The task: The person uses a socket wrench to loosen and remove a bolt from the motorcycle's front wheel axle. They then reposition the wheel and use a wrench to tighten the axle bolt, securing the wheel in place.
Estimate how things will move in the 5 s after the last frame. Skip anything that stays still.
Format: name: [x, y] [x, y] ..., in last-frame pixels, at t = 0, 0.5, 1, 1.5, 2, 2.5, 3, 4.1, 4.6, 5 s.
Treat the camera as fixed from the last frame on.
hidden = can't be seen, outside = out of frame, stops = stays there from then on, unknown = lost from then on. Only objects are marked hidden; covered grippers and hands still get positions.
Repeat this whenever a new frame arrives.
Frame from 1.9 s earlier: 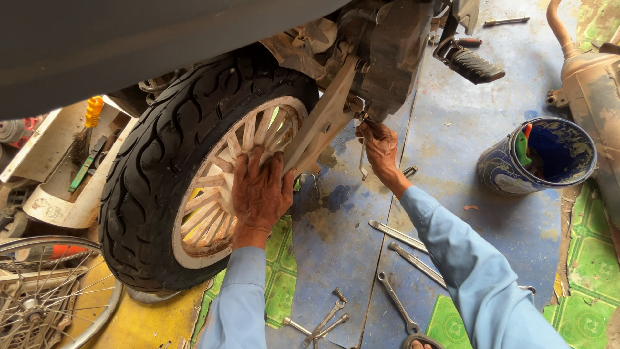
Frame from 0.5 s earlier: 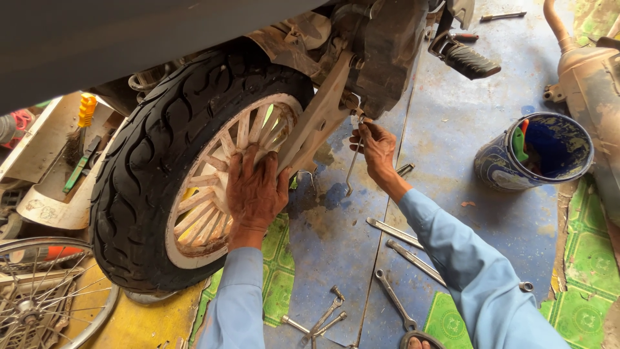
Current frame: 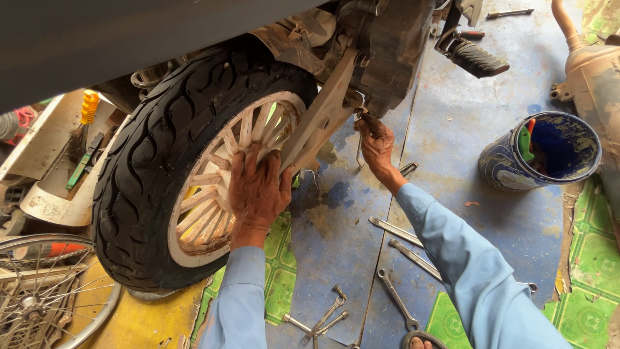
offset ring wrench: [359, 143] [352, 146] [352, 148] [354, 155] [362, 143] [357, 141] [346, 150] [354, 153] [359, 148] [353, 151]

